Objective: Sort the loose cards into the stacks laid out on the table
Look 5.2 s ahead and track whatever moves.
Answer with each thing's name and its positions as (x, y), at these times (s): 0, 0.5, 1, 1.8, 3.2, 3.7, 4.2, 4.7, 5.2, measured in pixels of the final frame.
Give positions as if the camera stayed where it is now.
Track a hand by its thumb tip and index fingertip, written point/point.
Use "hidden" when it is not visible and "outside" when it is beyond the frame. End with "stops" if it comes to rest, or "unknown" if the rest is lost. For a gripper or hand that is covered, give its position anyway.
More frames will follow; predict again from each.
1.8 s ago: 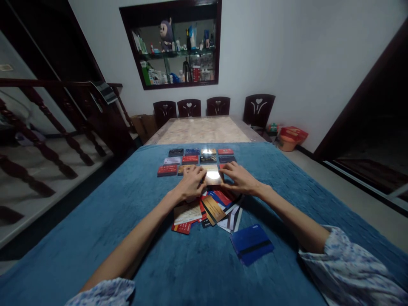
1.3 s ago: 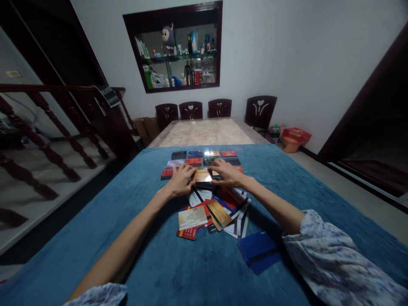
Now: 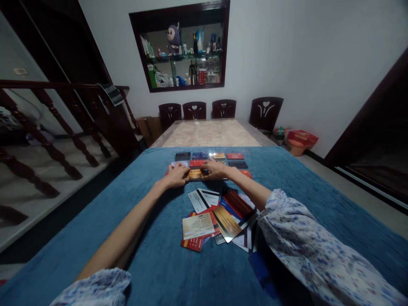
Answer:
silver card with black stripe: (198, 201) (198, 201) (198, 201) (198, 201) (192, 194) (189, 198) (187, 199) (185, 196) (184, 195)
left hand: (187, 180)/(191, 174) (186, 180)/(191, 175) (185, 180)/(191, 174) (195, 199)/(194, 195) (188, 209)/(191, 200) (184, 209)/(181, 208) (182, 209)/(182, 210) (175, 200)/(178, 204) (172, 199)/(181, 193)
right hand: (204, 180)/(203, 174) (204, 180)/(204, 176) (204, 180)/(203, 172) (208, 189)/(205, 185) (200, 198)/(194, 192) (199, 202)/(190, 195) (196, 202)/(192, 199) (190, 191)/(191, 196) (192, 190)/(187, 190)

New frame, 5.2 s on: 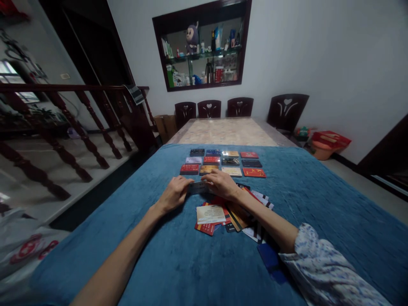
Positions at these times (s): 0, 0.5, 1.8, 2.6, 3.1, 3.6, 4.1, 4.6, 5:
silver card with black stripe: (198, 187) (198, 186) (197, 186) (195, 181) (191, 164) (191, 158) stops
left hand: (187, 188)/(195, 184) (187, 190)/(195, 182) (191, 195)/(192, 182) (186, 189)/(192, 178) (184, 173)/(189, 167) (185, 164)/(189, 160) (187, 163)/(190, 161) stops
right hand: (205, 183)/(201, 182) (209, 187)/(201, 180) (205, 193)/(203, 184) (205, 188)/(203, 179) (200, 174)/(201, 169) (200, 165)/(201, 161) stops

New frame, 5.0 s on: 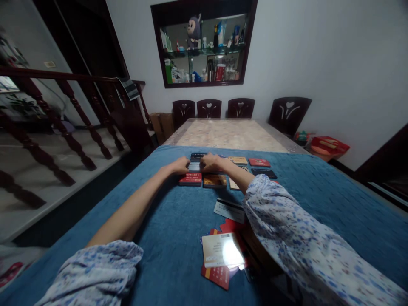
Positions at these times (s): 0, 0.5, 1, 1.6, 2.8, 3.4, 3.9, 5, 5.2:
red card with white lettering: (262, 218) (262, 218) (262, 218) (262, 218) (263, 214) (264, 215) (267, 218) (261, 206) (260, 204)
left hand: (186, 171)/(189, 171) (185, 170)/(189, 168) (186, 162)/(188, 163) (202, 176)/(204, 179) (267, 228)/(260, 225) (280, 239)/(261, 221) (277, 242)/(264, 232) (247, 210)/(257, 205) (244, 209)/(256, 197)
right hand: (201, 172)/(203, 168) (202, 172)/(202, 167) (211, 163)/(210, 163) (231, 171)/(230, 174) (280, 218)/(261, 208) (280, 218)/(266, 213) (283, 221)/(269, 220) (283, 210)/(274, 207) (283, 209)/(270, 200)

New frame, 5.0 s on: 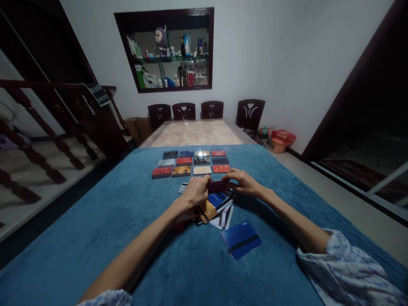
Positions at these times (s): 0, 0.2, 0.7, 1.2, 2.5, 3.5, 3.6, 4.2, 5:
red card with white lettering: (218, 186) (217, 185) (218, 183) (216, 184) (193, 181) (161, 169) stops
left hand: (204, 188)/(211, 184) (202, 188)/(211, 179) (203, 190)/(211, 181) (204, 189)/(211, 181) (186, 188)/(190, 177) (156, 175)/(162, 168) (156, 175)/(161, 168) (156, 177)/(161, 174) (156, 178)/(162, 171)
right hand: (226, 184)/(221, 183) (227, 183)/(219, 179) (229, 185)/(219, 178) (225, 189)/(218, 179) (203, 187)/(198, 177) (172, 175)/(173, 170) stops

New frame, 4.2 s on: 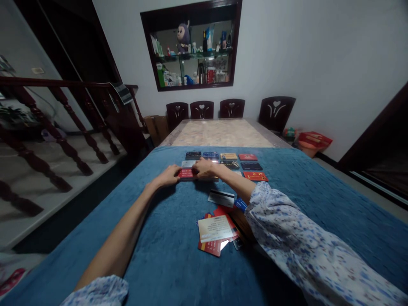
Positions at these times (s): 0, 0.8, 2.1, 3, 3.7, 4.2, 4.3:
black card with cream back: (215, 229) (215, 229) (215, 229) (223, 237) (221, 236) (221, 231) (219, 229)
left hand: (179, 178)/(184, 174) (178, 179)/(184, 171) (191, 180)/(196, 177) (203, 228)/(207, 225) (206, 239)/(209, 225) (203, 228)/(205, 227) (202, 225)/(205, 226)
right hand: (195, 178)/(195, 173) (196, 179)/(195, 172) (221, 179)/(220, 181) (226, 232)/(222, 220) (224, 235)/(223, 226) (223, 226)/(220, 225) (221, 222)/(218, 222)

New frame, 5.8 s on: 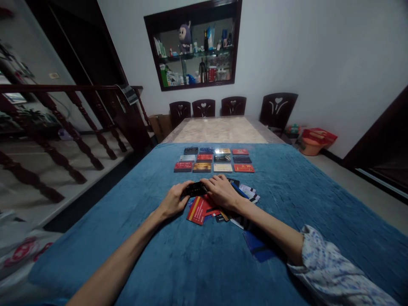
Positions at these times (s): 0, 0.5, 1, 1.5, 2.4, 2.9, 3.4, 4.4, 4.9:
black card with cream back: (196, 189) (197, 185) (201, 186) (210, 180) (220, 162) (222, 158) stops
left hand: (187, 196)/(194, 184) (188, 193)/(193, 178) (192, 195)/(197, 180) (201, 189)/(208, 176) (213, 168)/(217, 161) (215, 162)/(218, 156) stops
right hand: (207, 191)/(201, 182) (207, 190)/(200, 176) (212, 192)/(205, 178) (221, 188)/(216, 176) (229, 168)/(227, 161) (230, 162)/(229, 157) (230, 162)/(229, 158) (230, 163)/(227, 160) (230, 163)/(228, 156)

